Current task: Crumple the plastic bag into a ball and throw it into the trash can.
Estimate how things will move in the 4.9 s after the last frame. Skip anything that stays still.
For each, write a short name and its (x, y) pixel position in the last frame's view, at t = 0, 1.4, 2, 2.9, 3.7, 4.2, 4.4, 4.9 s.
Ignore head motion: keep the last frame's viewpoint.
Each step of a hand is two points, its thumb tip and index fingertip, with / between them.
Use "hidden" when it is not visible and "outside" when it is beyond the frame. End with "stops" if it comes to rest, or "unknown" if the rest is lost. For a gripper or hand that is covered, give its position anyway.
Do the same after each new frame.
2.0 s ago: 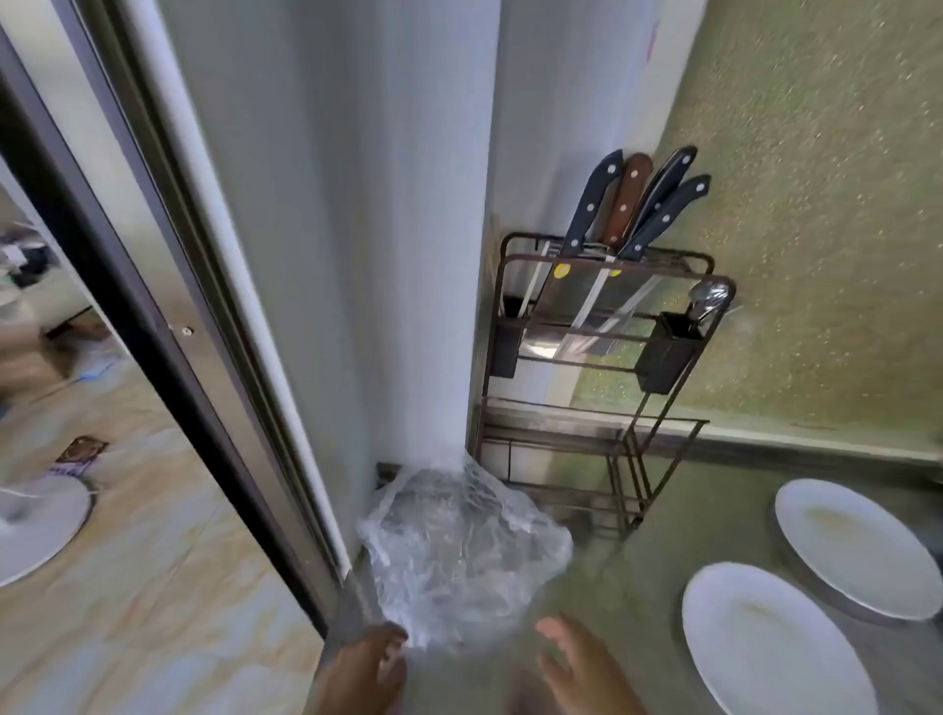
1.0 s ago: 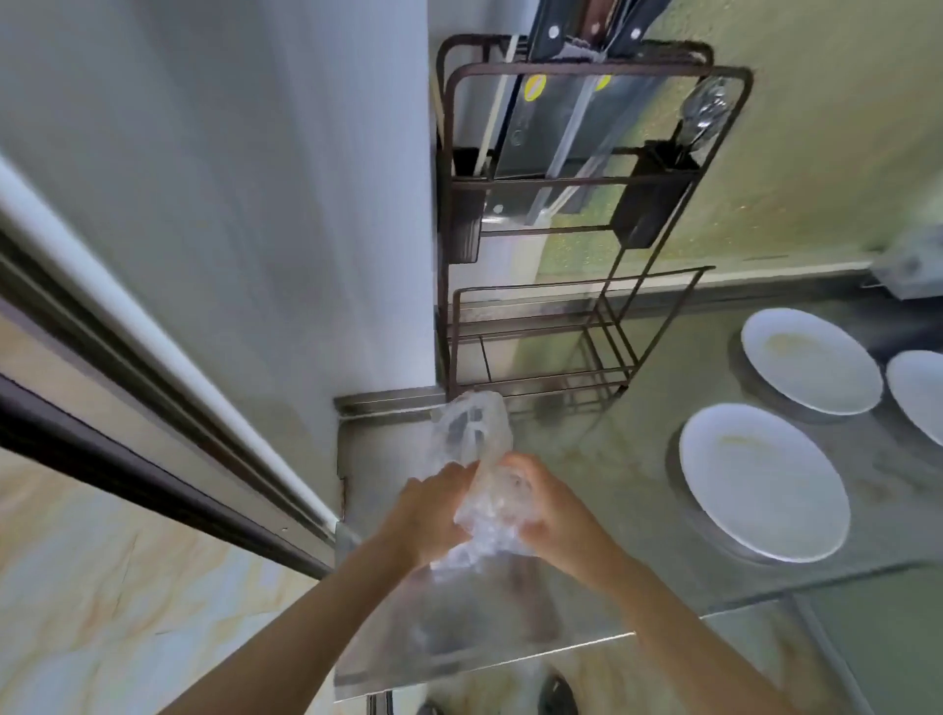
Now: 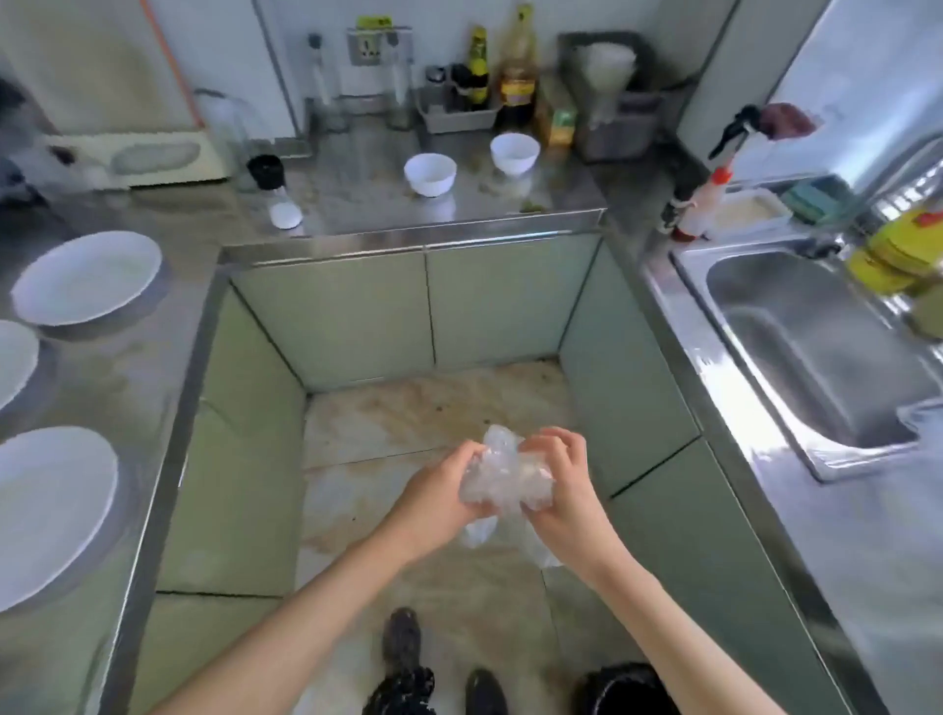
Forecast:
clear plastic bag: (507, 484) outside outside outside outside hidden hidden hidden
translucent white plastic bag: (927, 431) (927, 431) (927, 431) outside outside outside outside outside
left hand: (507, 510)/(491, 459) (657, 619)/(676, 626) (924, 513)/outside outside outside outside outside outside
right hand: (527, 505)/(514, 453) outside outside outside outside outside outside outside

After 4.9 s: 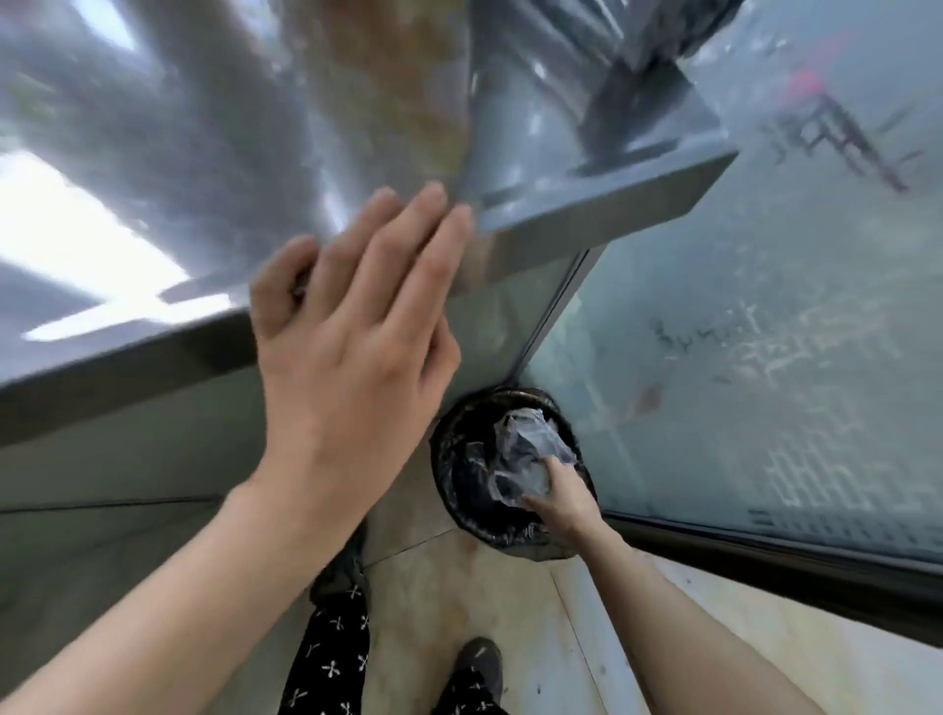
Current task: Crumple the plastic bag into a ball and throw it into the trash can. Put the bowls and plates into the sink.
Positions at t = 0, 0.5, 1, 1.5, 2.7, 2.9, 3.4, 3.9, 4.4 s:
right hand: (522, 493)/(537, 469) outside/(526, 699) unknown

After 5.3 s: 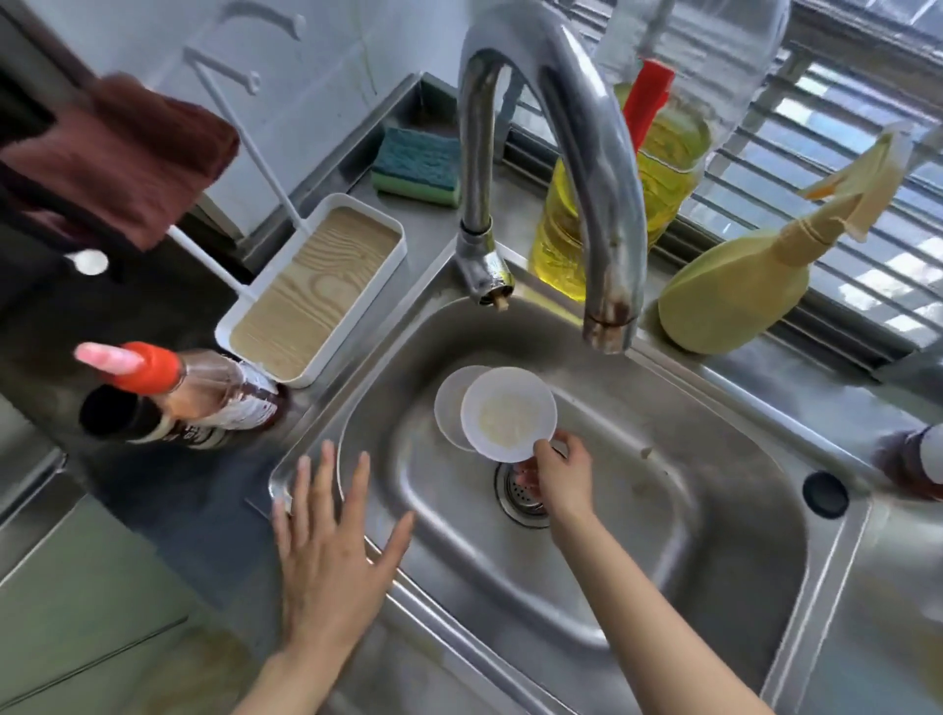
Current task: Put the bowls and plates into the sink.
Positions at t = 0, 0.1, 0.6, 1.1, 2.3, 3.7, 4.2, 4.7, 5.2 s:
small white bowl: (508, 414) (492, 408) (478, 406) stops
left hand: (401, 514)/(363, 458) (373, 515)/(352, 469) (364, 527)/(364, 489) outside unknown
right hand: (540, 446)/(541, 433) (523, 436)/(524, 427) (514, 465)/(509, 481) (364, 641)/(342, 645) unknown

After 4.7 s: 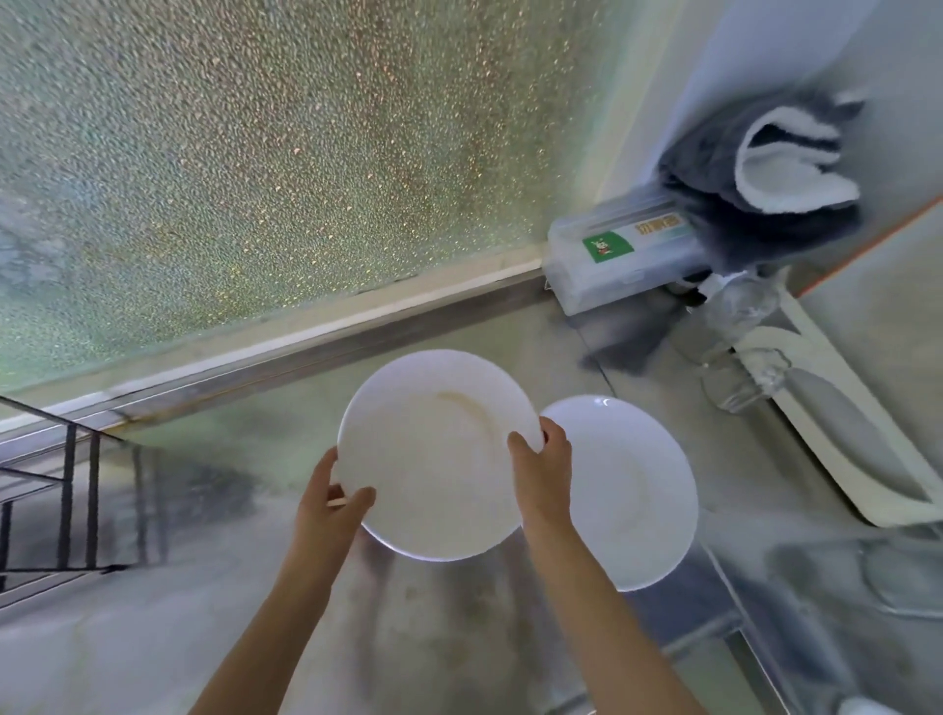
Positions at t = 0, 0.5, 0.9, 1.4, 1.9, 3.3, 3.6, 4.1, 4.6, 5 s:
large white plate: (439, 456) (606, 488) (606, 488) (618, 506) outside hidden hidden hidden hidden outside
left hand: (371, 491)/(347, 444) (525, 503)/(509, 455) (534, 484)/(505, 441) (553, 525)/(514, 462) outside/(646, 634) unknown
right hand: (510, 437)/(524, 417) (684, 512)/(691, 477) (682, 522)/(682, 483) (687, 523)/(695, 496) outside unknown

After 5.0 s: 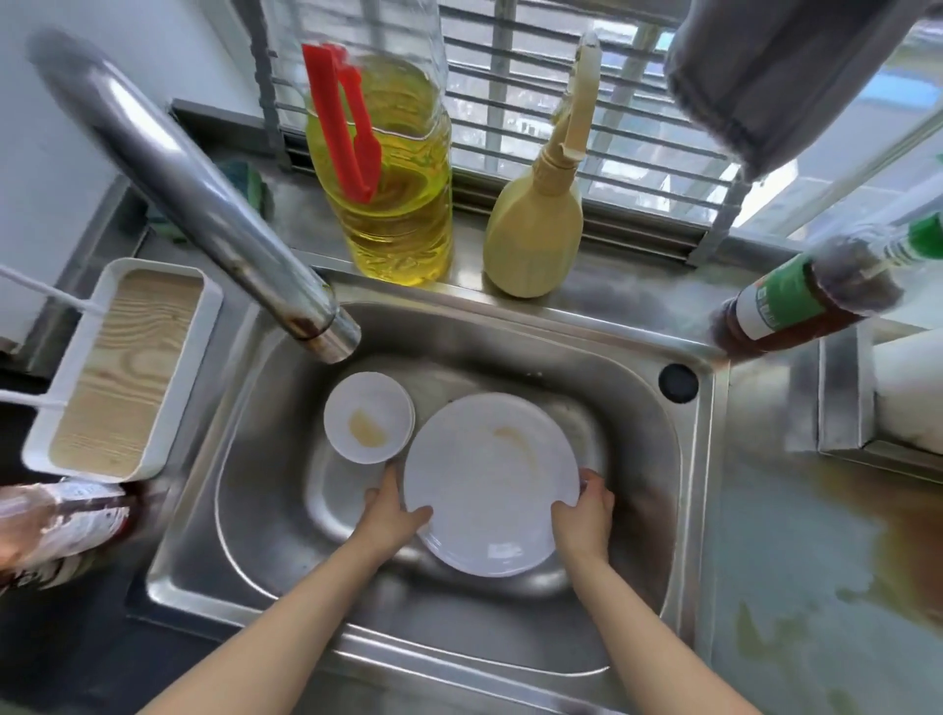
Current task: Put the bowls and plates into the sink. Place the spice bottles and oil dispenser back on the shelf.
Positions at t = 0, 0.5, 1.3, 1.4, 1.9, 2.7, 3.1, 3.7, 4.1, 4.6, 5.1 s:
black-capped spice jar: (44, 572) (44, 572) (41, 552) (29, 557) outside outside outside outside outside outside outside
red-capped squeeze bottle: (52, 522) (52, 522) (39, 510) (29, 514) outside outside outside outside outside outside outside
left hand: (432, 508)/(405, 456) (236, 709)/(232, 670) outside outside outside outside outside outside outside outside outside
right hand: (564, 510)/(571, 475) (358, 633)/(340, 601) outside/(9, 465) outside/(15, 484) outside outside outside outside outside outside outside

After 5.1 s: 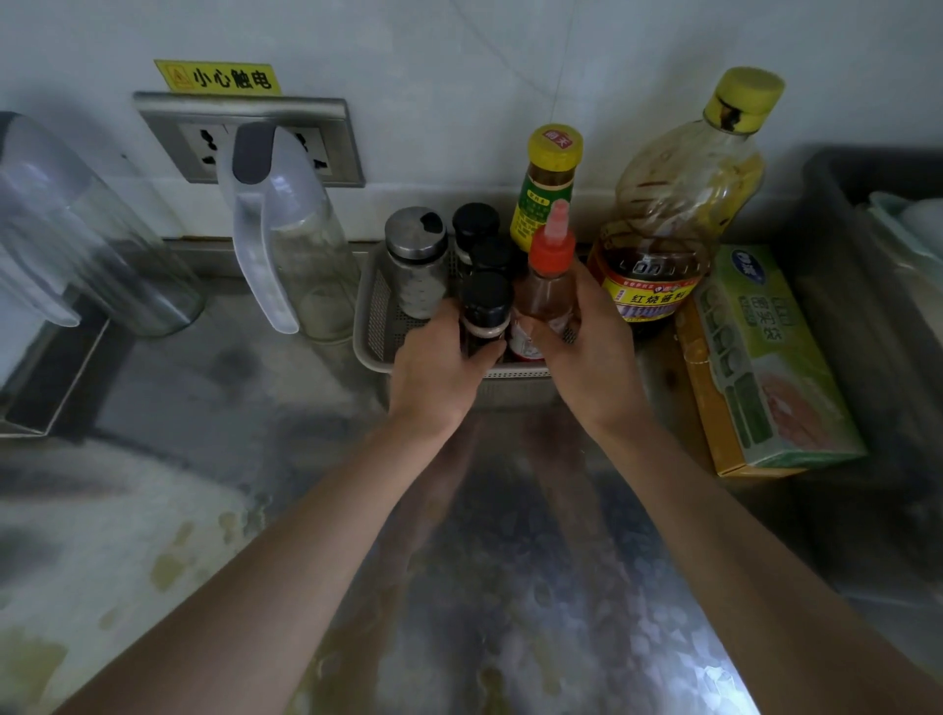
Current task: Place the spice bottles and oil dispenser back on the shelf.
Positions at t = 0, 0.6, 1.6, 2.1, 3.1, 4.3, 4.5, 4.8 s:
left hand: (501, 339)/(471, 315) (469, 268)/(469, 248) (501, 245)/(466, 241) (495, 250)/(469, 257) outside outside outside outside
right hand: (520, 321)/(548, 259) (520, 323)/(554, 258) (517, 319)/(554, 255) (515, 319)/(556, 256) outside outside outside outside

